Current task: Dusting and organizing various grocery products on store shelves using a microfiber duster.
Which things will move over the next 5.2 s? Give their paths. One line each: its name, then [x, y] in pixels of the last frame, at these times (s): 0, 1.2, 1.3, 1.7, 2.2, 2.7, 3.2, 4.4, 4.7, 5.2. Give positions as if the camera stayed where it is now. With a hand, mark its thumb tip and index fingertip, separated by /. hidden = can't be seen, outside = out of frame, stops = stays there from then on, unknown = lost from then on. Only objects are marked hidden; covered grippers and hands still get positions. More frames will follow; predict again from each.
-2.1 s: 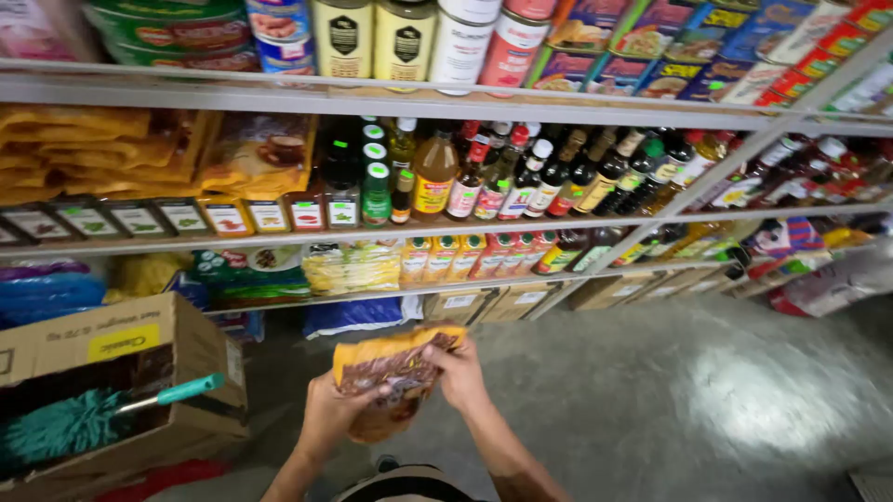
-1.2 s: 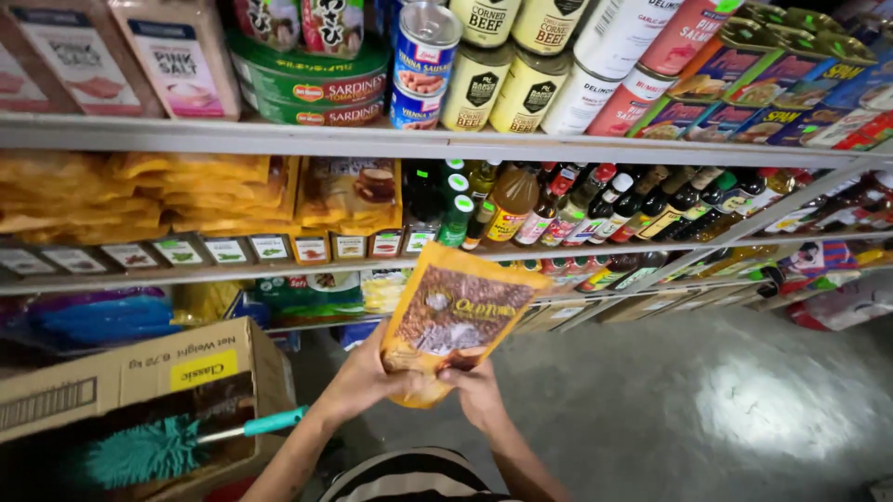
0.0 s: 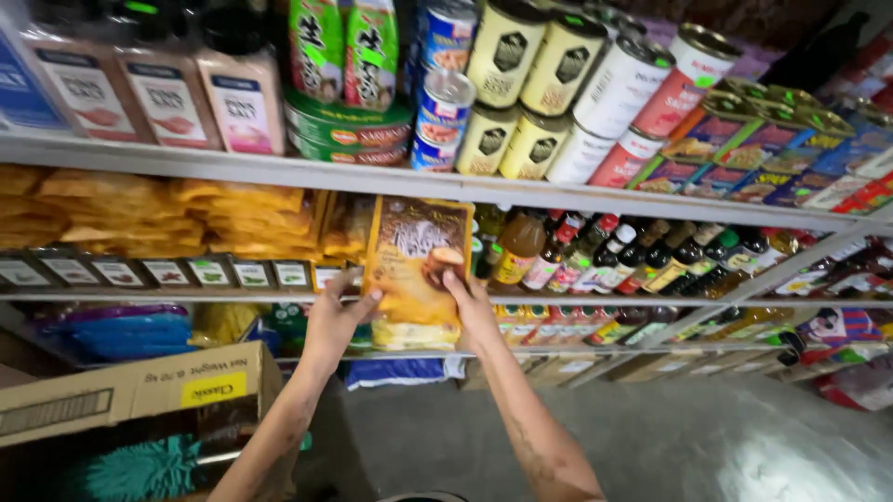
teal microfiber duster: [174, 464] [174, 464] [174, 464] [174, 464] [201, 447] [254, 434] [280, 457] [280, 402] [253, 427] [259, 404]
yellow OldTown coffee pouch: [416, 265] [373, 206] stops
yellow OldTown coffee pouch: hidden hidden hidden hidden hidden hidden hidden [160, 390] [183, 389] [173, 389]
left hand: [377, 292]/[366, 272] [326, 275]/[330, 262] [302, 305]/[294, 283] [142, 478]/[145, 501] [104, 487]/outside [153, 469]/[155, 469] [206, 458]/[205, 464] [142, 431]/[156, 426] [160, 430]/[160, 418] [164, 421]/[166, 413]
right hand: [447, 275]/[440, 264] [432, 223]/[443, 211] [417, 265]/[419, 252] [329, 401]/[323, 396] [232, 442]/[222, 418] [247, 440]/[254, 412] [266, 487]/[278, 431] [301, 451]/[322, 416] [282, 474]/[280, 425] [274, 450]/[293, 406]

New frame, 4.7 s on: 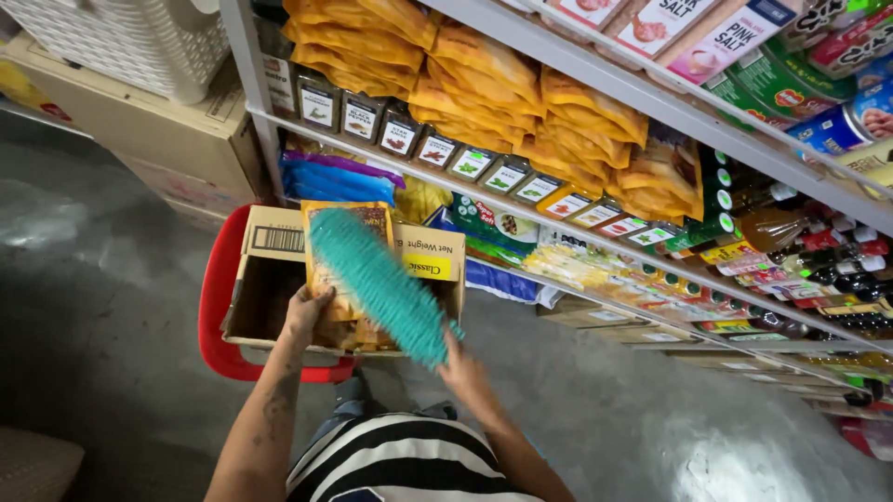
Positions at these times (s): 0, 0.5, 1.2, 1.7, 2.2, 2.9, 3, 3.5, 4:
teal microfiber duster: [412, 318] [419, 298] [420, 287] [470, 319] [409, 309] [390, 327] [401, 322] [450, 342] [299, 279]
yellow OldTown coffee pouch: [349, 259] [345, 258] [345, 253] [342, 226] [351, 261] [350, 251] [349, 255] [262, 196] [412, 295]
left hand: [327, 290]/[325, 278] [336, 284]/[334, 277] [363, 313]/[358, 254] [326, 270]/[324, 248] [316, 283]/[323, 281] [300, 273]/[323, 273] [307, 278]/[321, 282] [239, 215]/[227, 205] [381, 347]/[419, 318]
right hand: [435, 368]/[441, 327] [426, 344]/[447, 312] [421, 322]/[449, 292] [468, 363]/[488, 339] [436, 363]/[442, 325] [439, 366]/[438, 328] [445, 374]/[442, 332] [503, 373]/[487, 336] [486, 269]/[433, 270]

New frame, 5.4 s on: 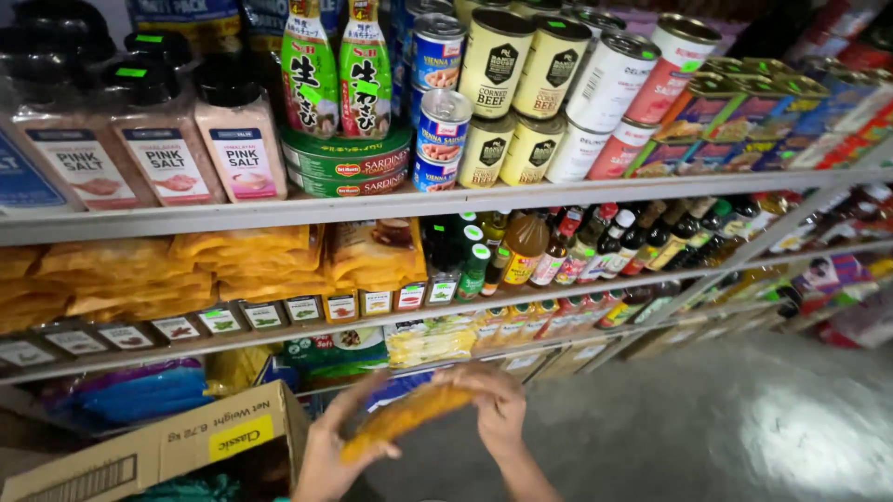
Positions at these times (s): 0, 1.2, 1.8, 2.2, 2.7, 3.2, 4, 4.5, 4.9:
teal microfiber duster: [209, 492] [209, 492] [209, 492] [209, 492] [209, 492] [209, 492] [291, 483] [401, 495] outside
yellow OldTown coffee pouch: [407, 416] [461, 362] [452, 321] [401, 254] [379, 248] [393, 242] stops
left hand: [397, 443]/[378, 378] [398, 410]/[373, 358] [373, 321]/[378, 311] [341, 327]/[340, 280] [357, 318]/[350, 281] [250, 407]/[249, 417] outside outside [296, 501]/outside
right hand: [469, 385]/[455, 383] [472, 380]/[476, 370] [491, 330]/[475, 315] [437, 235]/[426, 227] [410, 218]/[415, 208] [425, 304]/[417, 295] outside/[248, 468] outside/[334, 480] outside/[347, 486]

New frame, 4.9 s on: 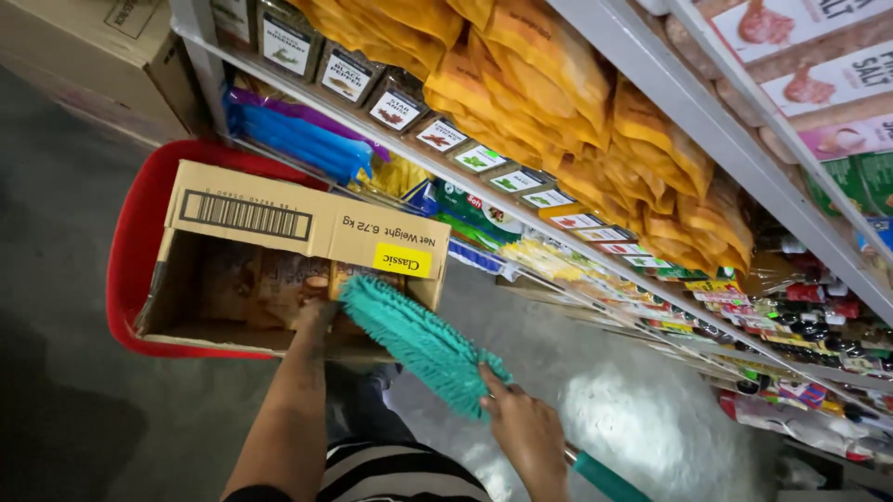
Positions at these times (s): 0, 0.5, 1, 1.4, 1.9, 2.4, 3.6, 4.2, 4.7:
teal microfiber duster: [467, 376] [507, 393] [503, 285] [433, 309] [443, 309] [473, 291] [452, 286] [409, 326] [478, 320]
yellow OldTown coffee pouch: [296, 286] [320, 323] [363, 245] [375, 239] [374, 243] [389, 248] [360, 263] [369, 241] [393, 265]
left hand: [340, 294]/[334, 297] [299, 315]/[297, 314] [318, 273]/[317, 263] [344, 276]/[342, 271] [339, 278]/[337, 268] [376, 324]/[374, 256] [317, 282]/[345, 268] [331, 271]/[339, 261] [358, 314]/[393, 279]
right hand: [484, 402]/[483, 366] [572, 415]/[559, 384] [537, 353]/[540, 322] [466, 351]/[474, 321] [466, 353]/[479, 329] [479, 341]/[495, 318] [468, 334]/[484, 313] [450, 370]/[455, 338] [495, 381]/[504, 365]

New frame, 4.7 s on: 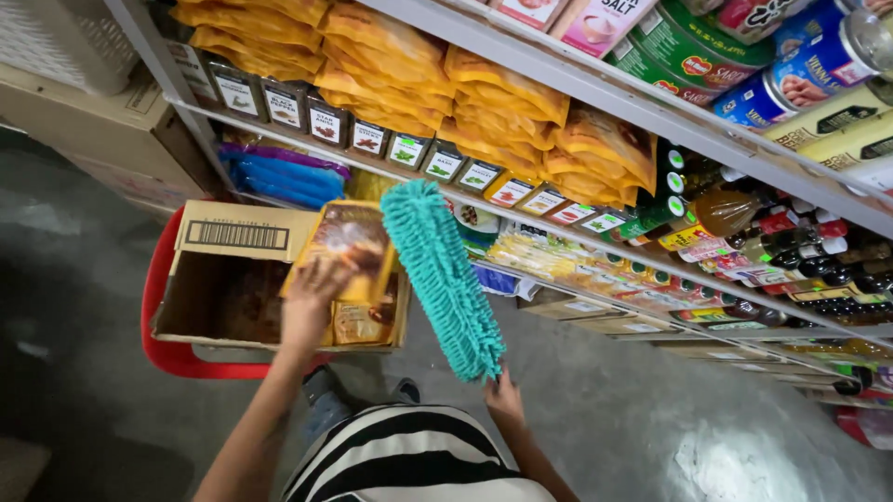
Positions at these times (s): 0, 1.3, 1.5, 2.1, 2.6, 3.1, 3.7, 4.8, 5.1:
teal microfiber duster: [460, 318] [427, 291] [430, 288] [404, 322] [305, 297] stops
yellow OldTown coffee pouch: [342, 252] [360, 263] [362, 265] [145, 216] [374, 308] [473, 342] [520, 350] [569, 325] [608, 305]
left hand: [320, 299]/[340, 262] [330, 292]/[329, 291] [337, 285]/[334, 289] [166, 267]/[166, 266] [326, 335]/[329, 319] [438, 350]/[453, 321] [476, 338]/[474, 326] [520, 309]/[517, 268] [559, 314]/[561, 307]
right hand: [487, 377]/[496, 361] [463, 340]/[470, 316] [461, 337]/[471, 313] [446, 346]/[444, 320] [434, 310]/[428, 256] [552, 341]/[537, 336] [586, 345]/[571, 335] [601, 315]/[594, 324] [661, 318]/[651, 300]

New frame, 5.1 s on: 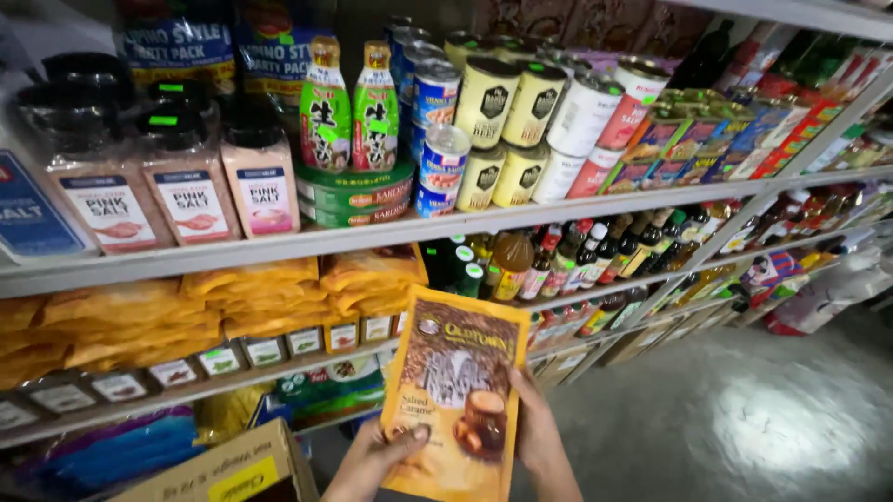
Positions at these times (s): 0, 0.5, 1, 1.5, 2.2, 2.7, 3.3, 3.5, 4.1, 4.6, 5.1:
yellow OldTown coffee pouch: [455, 396] [452, 317] [400, 271] [379, 266] stops
left hand: [423, 430]/[431, 417] [368, 312]/[361, 299] [364, 319]/[354, 300] [335, 311]/[332, 289] [329, 298]/[333, 279] [318, 297]/[314, 267] [317, 354]/[312, 335] [313, 450]/[301, 457] outside outside outside
right hand: [510, 375]/[502, 361] [496, 335]/[481, 312] [445, 262]/[430, 243] [421, 261]/[414, 248] [422, 256]/[416, 252] [431, 258]/[429, 248] [441, 273]/[436, 257] [445, 307]/[437, 294] outside outside outside

